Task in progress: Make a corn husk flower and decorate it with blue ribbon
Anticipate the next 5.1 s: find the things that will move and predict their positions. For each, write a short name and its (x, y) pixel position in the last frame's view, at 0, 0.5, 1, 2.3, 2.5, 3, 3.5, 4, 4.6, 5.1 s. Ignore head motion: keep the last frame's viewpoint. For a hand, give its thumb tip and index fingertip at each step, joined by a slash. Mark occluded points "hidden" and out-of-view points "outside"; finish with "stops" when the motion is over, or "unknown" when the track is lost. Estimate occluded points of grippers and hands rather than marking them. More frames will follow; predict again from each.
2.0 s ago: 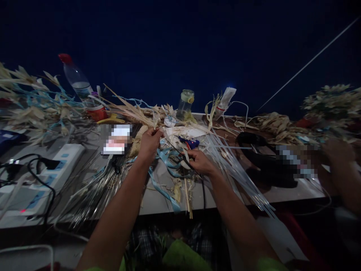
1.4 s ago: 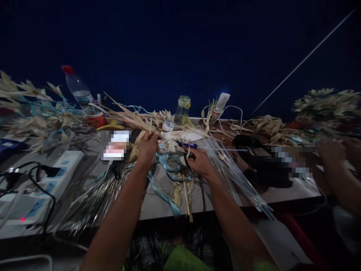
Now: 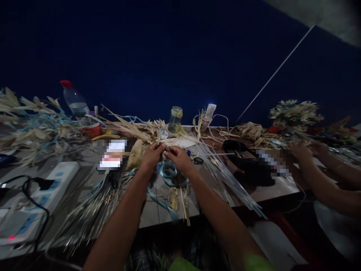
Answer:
small corn husk flower: (162, 141) (167, 140) (164, 139) (176, 151) (176, 151) (169, 144) (172, 145) (173, 145) (169, 145) (157, 138)
left hand: (167, 145)/(164, 148) (162, 141)/(167, 140) (164, 142)/(163, 142) (173, 151)/(169, 154) (172, 152)/(169, 154) (169, 146)/(166, 146) (172, 147)/(170, 147) (172, 147)/(170, 148) (167, 145)/(166, 146) (158, 142)/(156, 143)
right hand: (166, 153)/(164, 151) (176, 143)/(175, 149) (173, 143)/(173, 148) (179, 149)/(181, 154) (179, 149)/(181, 154) (172, 145)/(172, 146) (175, 144)/(176, 150) (175, 144)/(177, 150) (174, 145)/(174, 147) (177, 148)/(174, 148)

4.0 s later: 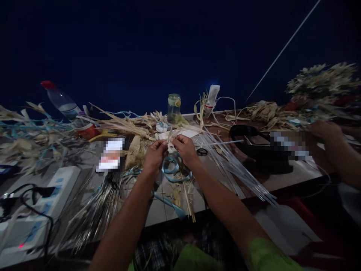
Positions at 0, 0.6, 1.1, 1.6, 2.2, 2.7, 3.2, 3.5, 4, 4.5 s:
small corn husk flower: (169, 140) (166, 140) (152, 134) (152, 135) (151, 135) (152, 134) (153, 134) (152, 135) (154, 134) (153, 132)
black-handled scissors: (201, 152) (201, 152) (201, 152) (201, 152) (199, 153) (197, 155) (197, 137) (183, 128) (179, 131) (179, 131)
left hand: (169, 143)/(167, 143) (163, 141)/(162, 141) (153, 138)/(150, 139) (153, 139)/(150, 140) (153, 139)/(150, 140) stops
right hand: (171, 139)/(175, 145) (171, 139)/(171, 142) (176, 142)/(174, 142) (173, 151)/(168, 149) (194, 137)/(192, 138) (198, 164)/(197, 163) (199, 137)/(197, 138) (187, 126)/(187, 123) (185, 154)/(190, 157) (188, 145)/(187, 149)

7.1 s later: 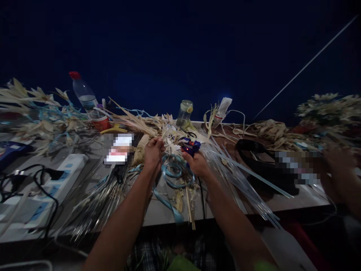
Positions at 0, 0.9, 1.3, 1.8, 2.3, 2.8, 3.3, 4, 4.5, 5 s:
small corn husk flower: (165, 135) (163, 134) (164, 134) (165, 133) (165, 129) (173, 136) (174, 137) stops
blue hot glue gun: (191, 147) (190, 148) (193, 147) (197, 148) (191, 154) (195, 154) (201, 154) stops
left hand: (164, 138)/(162, 140) (165, 138)/(162, 140) (166, 139)/(162, 140) (164, 138)/(161, 140) (165, 137)/(162, 138) (169, 139)/(167, 139) (172, 141)/(172, 140) (175, 142)/(176, 140) (177, 143)/(175, 143) (175, 144)/(174, 143)
right hand: (183, 153)/(180, 151) (183, 154)/(180, 153) (184, 152)/(182, 151) (194, 143)/(190, 149) (190, 151)/(193, 161) (181, 145)/(177, 143) (174, 141)/(175, 141) (177, 138)/(179, 138) (178, 141)/(179, 141) (178, 142)/(177, 143)

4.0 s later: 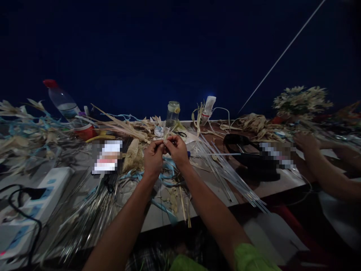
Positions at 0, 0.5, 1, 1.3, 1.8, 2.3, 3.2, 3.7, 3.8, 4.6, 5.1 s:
small corn husk flower: (165, 136) (166, 138) (165, 138) (165, 139) (167, 139) (165, 140) (159, 137) (158, 137) (158, 137) (158, 141) (158, 137)
left hand: (164, 145)/(165, 142) (167, 145)/(165, 145) (164, 146)/(164, 145) (163, 146)/(164, 146) (164, 143)/(166, 142) (164, 145)/(163, 145) (159, 143)/(159, 145) stops
right hand: (165, 140)/(168, 140) (167, 143)/(168, 143) (167, 144)/(166, 145) (163, 144)/(166, 146) (166, 142)/(167, 145) (163, 146)/(168, 153) (176, 139)/(173, 147) (178, 205)/(172, 219) (177, 151)/(174, 158) (180, 133)/(182, 131) (178, 128)/(177, 127)

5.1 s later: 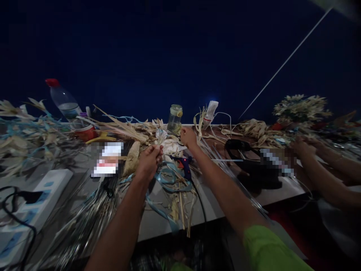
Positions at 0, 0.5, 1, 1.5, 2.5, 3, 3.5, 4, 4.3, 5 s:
black-handled scissors: (180, 134) (172, 138) (171, 141) (171, 141) (172, 142) (183, 139) (181, 138) hidden hidden hidden
right hand: (181, 131)/(179, 131) (167, 133)/(168, 138) (168, 134)/(171, 140) (172, 134)/(174, 140) (171, 138)/(173, 141) (186, 134)/(183, 139) (181, 140)/(182, 137) (182, 143)/(180, 138) (187, 142)/(183, 137) (203, 162)/(194, 155)

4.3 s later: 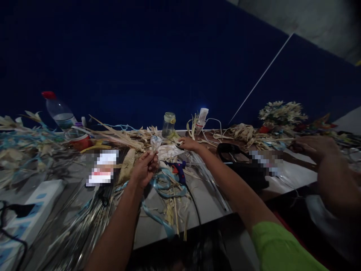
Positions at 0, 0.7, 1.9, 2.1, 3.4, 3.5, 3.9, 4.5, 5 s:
small corn husk flower: (155, 148) (158, 151) (160, 152) (162, 154) (162, 162) stops
thin stem with husk leaves: hidden (193, 160) (187, 162) (188, 163) (190, 167) stops
left hand: (155, 153)/(156, 154) (158, 155)/(157, 158) (156, 156)/(158, 159) (159, 157)/(159, 161) (160, 162)/(156, 168) stops
right hand: (181, 147)/(177, 143) (194, 166)/(187, 160) (191, 167)/(180, 163) (190, 166)/(180, 163) (193, 171)/(183, 168) stops

